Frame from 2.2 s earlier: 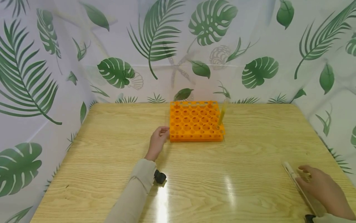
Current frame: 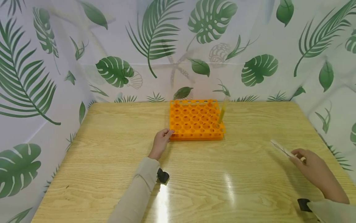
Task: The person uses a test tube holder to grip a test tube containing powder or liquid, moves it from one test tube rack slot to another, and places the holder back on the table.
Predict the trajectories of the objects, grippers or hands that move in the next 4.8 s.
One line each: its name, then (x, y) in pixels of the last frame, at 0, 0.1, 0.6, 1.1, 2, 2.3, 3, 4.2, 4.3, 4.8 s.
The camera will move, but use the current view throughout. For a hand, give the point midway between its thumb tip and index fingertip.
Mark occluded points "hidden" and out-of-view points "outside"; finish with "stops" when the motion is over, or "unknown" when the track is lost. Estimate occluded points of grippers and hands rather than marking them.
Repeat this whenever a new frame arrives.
wooden test tube holder: (286, 152) (286, 152) (280, 138) (275, 128) (267, 118) (268, 113) (269, 103) (264, 98) (263, 98) (252, 94)
right hand: (284, 151) (282, 151) (278, 142) (274, 133) (271, 127) (274, 123) (274, 115) (274, 110) (273, 109) (262, 105)

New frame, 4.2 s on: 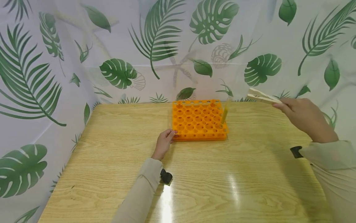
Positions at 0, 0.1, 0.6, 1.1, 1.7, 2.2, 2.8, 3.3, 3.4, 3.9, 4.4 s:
wooden test tube holder: (267, 98) (267, 98) (255, 94) (246, 94) (242, 96) (240, 99) (239, 102) (238, 103) (238, 103) (237, 105) (236, 108)
right hand: (278, 109) (277, 109) (265, 105) (255, 104) (250, 104) (246, 106) (244, 107) (243, 107) (243, 107) (243, 112) (243, 114)

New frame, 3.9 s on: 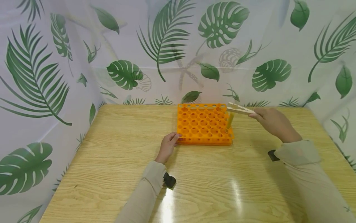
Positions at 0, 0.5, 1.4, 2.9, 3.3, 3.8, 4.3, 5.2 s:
wooden test tube holder: (244, 110) (243, 113) (241, 116) (239, 122) stops
right hand: (249, 117) (250, 119) (248, 123) (247, 128) stops

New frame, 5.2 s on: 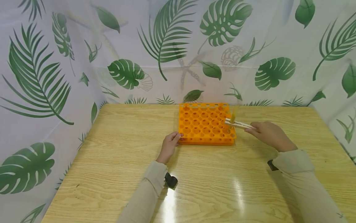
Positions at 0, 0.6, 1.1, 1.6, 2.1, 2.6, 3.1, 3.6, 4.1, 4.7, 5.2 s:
wooden test tube holder: (241, 125) (242, 122) (243, 119) (242, 114) (236, 111) (221, 109) (205, 104) (201, 103) stops
test tube with yellow contents: (233, 116) (234, 114) (235, 111) (235, 107) (227, 104) (212, 103) (197, 99) (192, 97) stops
right hand: (250, 131) (250, 128) (251, 125) (252, 121) (246, 118) (231, 116) (214, 109) (210, 107) stops

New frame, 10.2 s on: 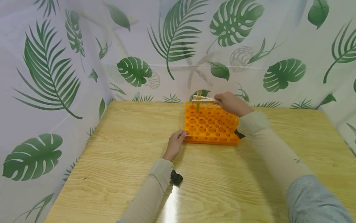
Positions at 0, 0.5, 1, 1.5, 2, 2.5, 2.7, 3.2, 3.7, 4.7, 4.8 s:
wooden test tube holder: (206, 99) (206, 96) (206, 93) (207, 90) (210, 87) (215, 90) (217, 93) (224, 99) (240, 106) (275, 128) (277, 132)
right hand: (218, 104) (219, 100) (219, 98) (220, 95) (223, 93) (230, 97) (232, 100) (237, 108) (247, 111) (277, 132) (280, 135)

